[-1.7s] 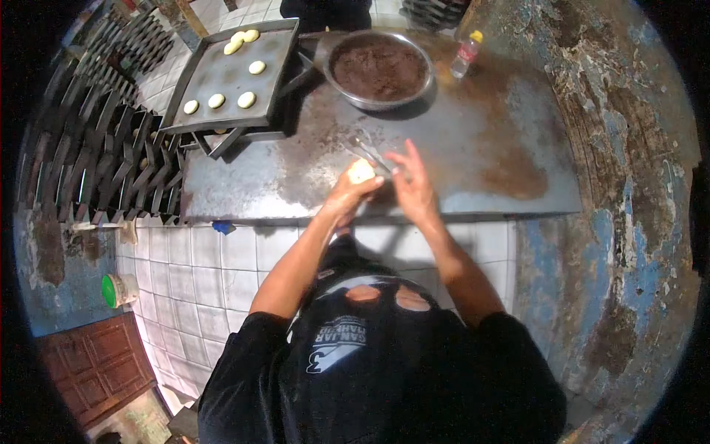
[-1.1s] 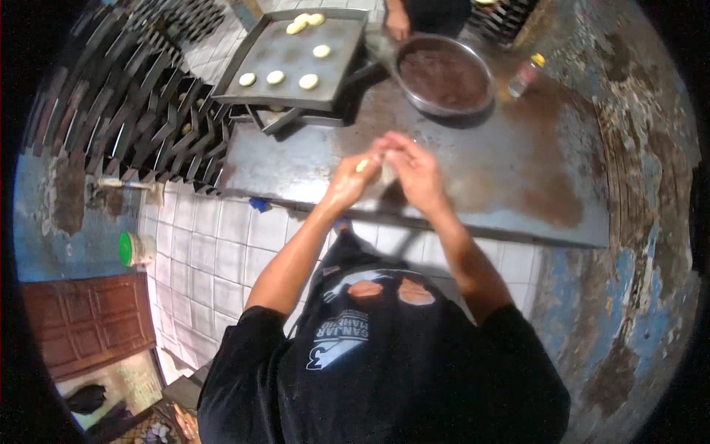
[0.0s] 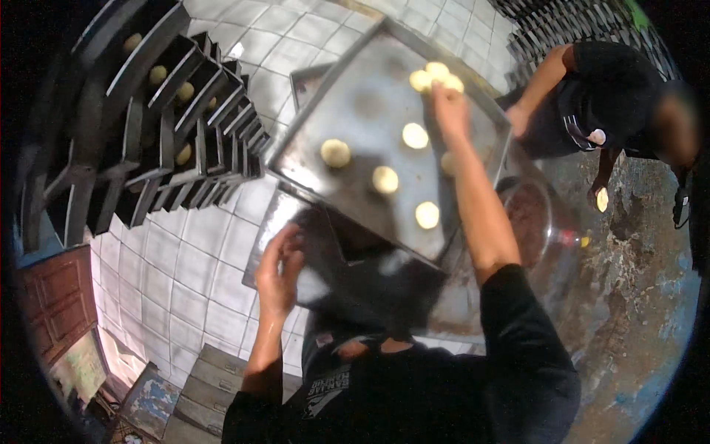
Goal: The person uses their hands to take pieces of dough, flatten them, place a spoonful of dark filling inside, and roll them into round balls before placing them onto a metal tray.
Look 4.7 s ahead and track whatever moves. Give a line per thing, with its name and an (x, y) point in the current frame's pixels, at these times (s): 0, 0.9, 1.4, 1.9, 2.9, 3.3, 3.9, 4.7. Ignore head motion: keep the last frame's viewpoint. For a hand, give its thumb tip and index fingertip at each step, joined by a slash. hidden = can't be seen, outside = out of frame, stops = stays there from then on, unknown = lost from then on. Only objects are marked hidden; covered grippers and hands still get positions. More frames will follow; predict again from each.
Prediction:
metal spoon: hidden hidden hidden (531, 253) (481, 295) (493, 326) (493, 326) hidden
pale dough piece: (451, 85) (487, 365) (453, 355) (527, 298) (486, 301) (503, 359) (473, 382) (376, 107)
left hand: (299, 254)/(291, 228) (473, 326)/(469, 329) (431, 334)/(430, 316) (500, 296)/(504, 267) (470, 297)/(475, 276) (496, 344)/(493, 333) (465, 343)/(459, 329) (322, 243)/(309, 212)
right hand: (431, 85)/(432, 101) (468, 344)/(470, 333) (450, 328)/(448, 325) (530, 268)/(528, 267) (482, 306)/(491, 292) (495, 348)/(506, 337) (472, 368)/(482, 358) (368, 110)/(377, 89)

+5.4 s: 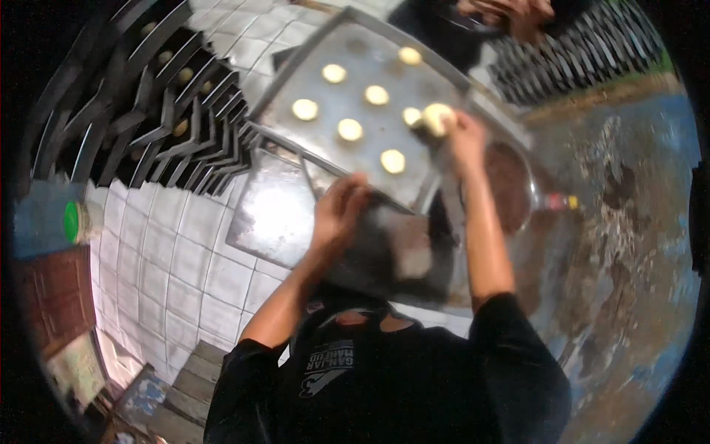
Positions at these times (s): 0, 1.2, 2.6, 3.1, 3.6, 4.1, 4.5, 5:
metal spoon: hidden (461, 248) (446, 267) stops
pale dough piece: (438, 119) (470, 274) (482, 296) (476, 337) (445, 290) (410, 65) (404, 63) (396, 61)
left hand: (363, 194)/(365, 183) (464, 288)/(466, 263) (470, 297)/(472, 274) (483, 323)/(480, 307) (431, 256)/(435, 234) (369, 144)/(353, 116) (351, 86)/(350, 54) (360, 59)/(348, 39)
right hand: (440, 117)/(444, 116) (454, 261)/(452, 257) (482, 294)/(488, 280) (472, 319)/(475, 309) (424, 283)/(443, 266) (402, 65)/(411, 59) (383, 56)/(389, 46) (449, 59)/(444, 62)

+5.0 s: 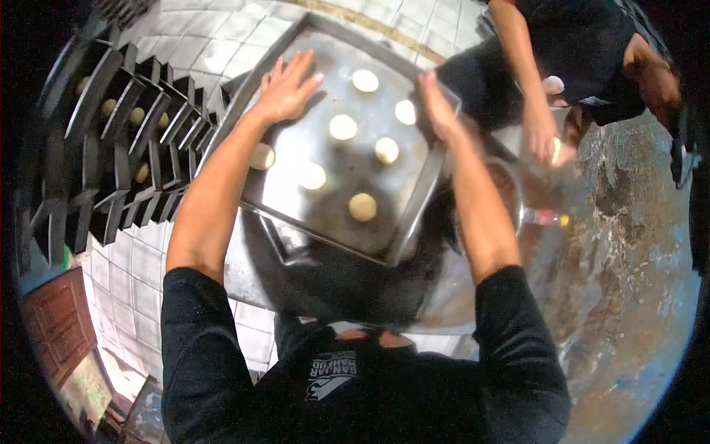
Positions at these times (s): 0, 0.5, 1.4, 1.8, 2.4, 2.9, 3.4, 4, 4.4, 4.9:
metal spoon: (424, 292) (424, 292) (424, 292) (424, 292) (424, 292) (424, 292) (424, 292) (424, 292) (424, 292) (481, 251)
pale dough piece: hidden hidden (303, 198) (334, 254) (382, 317) (397, 325) (440, 338) (435, 353) (398, 341) (440, 274)
pale dough piece: hidden hidden hidden (326, 234) (392, 301) (380, 294) (386, 300) stops
left hand: (321, 82)/(307, 55) (287, 284)/(267, 266) (294, 196)/(283, 185) (298, 258)/(290, 239) (372, 300)/(380, 291) (375, 310)/(384, 295) (446, 332)/(438, 334) (434, 341)/(430, 339) (404, 332)/(400, 320) (451, 287)/(450, 268)
right hand: (430, 74)/(425, 74) (364, 305)/(361, 305) (297, 203)/(309, 201) (343, 259)/(357, 237) (389, 323)/(386, 311) (405, 330)/(400, 325) (437, 342)/(446, 329) (439, 361)/(438, 352) (417, 336)/(414, 331) (482, 264)/(480, 257)

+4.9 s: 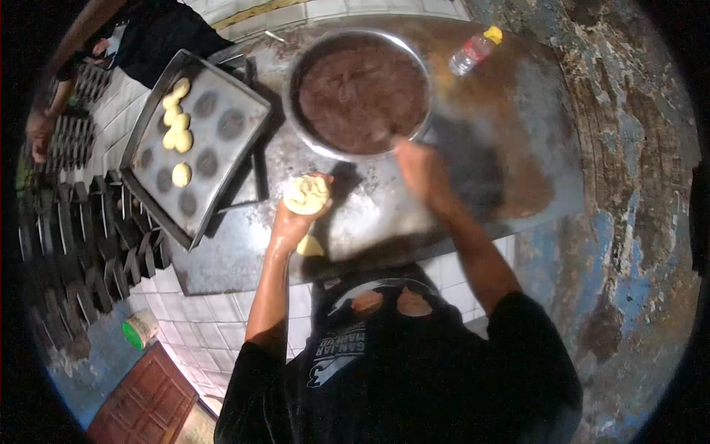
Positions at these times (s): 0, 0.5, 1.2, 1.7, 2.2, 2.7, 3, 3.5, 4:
metal spoon: (388, 138) (376, 119) hidden hidden (371, 200) stops
pale dough piece: (305, 194) (314, 144) (363, 243) (364, 302) (333, 349) (269, 276) (187, 218) (187, 209) (182, 201)
pale dough piece: (181, 174) (181, 174) (181, 174) (181, 174) (181, 174) (181, 174) (181, 174) (181, 174) (253, 238)
left hand: (332, 203)/(323, 181) (332, 151)/(318, 130) (385, 242)/(361, 223) (371, 280)/(362, 259) (343, 332)/(322, 309) (245, 280)/(252, 248) (194, 251)/(190, 240) (205, 291)/(204, 282) (236, 243)/(246, 230)
right hand: (396, 152)/(394, 146) (386, 126)/(385, 134) (373, 231)/(364, 213) (380, 285)/(375, 266) (336, 323)/(316, 310) (266, 279)/(269, 262) (186, 216)/(187, 200) (184, 203)/(174, 197) (247, 263)/(237, 246)

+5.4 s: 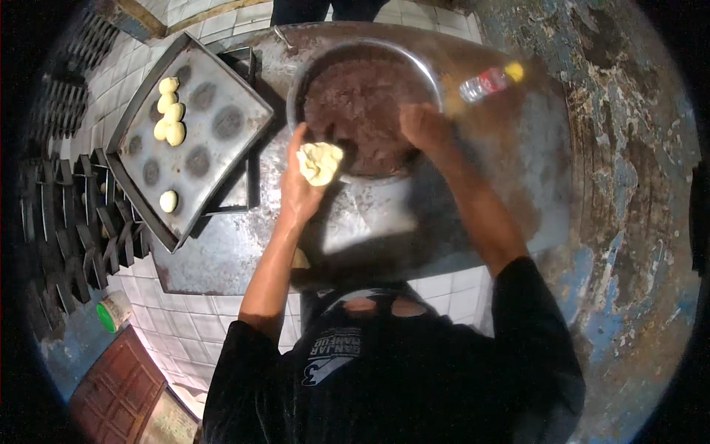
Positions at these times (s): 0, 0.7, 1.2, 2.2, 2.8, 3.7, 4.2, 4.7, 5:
metal spoon: hidden (363, 217) (380, 242) (380, 242) (380, 242) (380, 242) (380, 242) (382, 228) (383, 220)
pale dough piece: (300, 260) (300, 260) (300, 260) (300, 260) (300, 260) (351, 279) (356, 283) (325, 213) (341, 171)
pale dough piece: (319, 163) (317, 199) (367, 282) (180, 226) (146, 173) stops
left hand: (335, 165)/(317, 133) (326, 207)/(316, 186) (389, 282)/(386, 269) (175, 249)/(171, 237) (207, 285)/(203, 275) (360, 278)/(363, 284) (367, 279)/(366, 265) (346, 222)/(333, 194) (355, 179)/(347, 154)
right hand: (404, 112)/(409, 110) (378, 229)/(377, 213) (392, 279)/(392, 260) (169, 221)/(180, 215) (117, 166)/(121, 144) (367, 290)/(362, 284) (363, 295)/(360, 289) (400, 198)/(397, 198) (420, 154)/(423, 155)

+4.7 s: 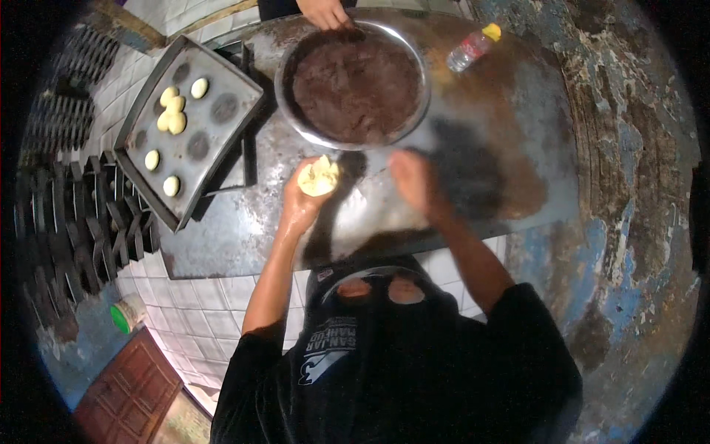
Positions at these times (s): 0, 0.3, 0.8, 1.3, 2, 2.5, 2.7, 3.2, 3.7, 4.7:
metal spoon: (374, 190) (374, 181) (375, 165) hidden hidden hidden hidden hidden hidden (366, 190)
pale dough piece: (317, 178) (331, 135) (341, 141) (368, 234) (304, 272) (188, 151) (185, 148) (195, 145) stops
pale dough piece: (176, 123) (176, 123) (176, 123) (176, 123) (176, 123) (176, 123) (176, 123) (181, 114) (270, 251) (316, 183)
left hand: (339, 186)/(325, 160) (346, 142)/(337, 119) (341, 144)/(334, 130) (390, 225)/(376, 206) (296, 252)/(307, 231) (176, 217)/(171, 205) (176, 246)/(174, 236) (177, 235)/(178, 225) (251, 227)/(272, 227) (329, 188)/(321, 164)
right hand: (394, 162)/(391, 163) (413, 121)/(418, 123) (376, 180)/(373, 170) (399, 231)/(394, 208) (316, 274)/(315, 245) (192, 156)/(195, 140) (207, 154)/(193, 142) (188, 111)/(195, 100) (276, 243)/(269, 228) (373, 194)/(374, 188)

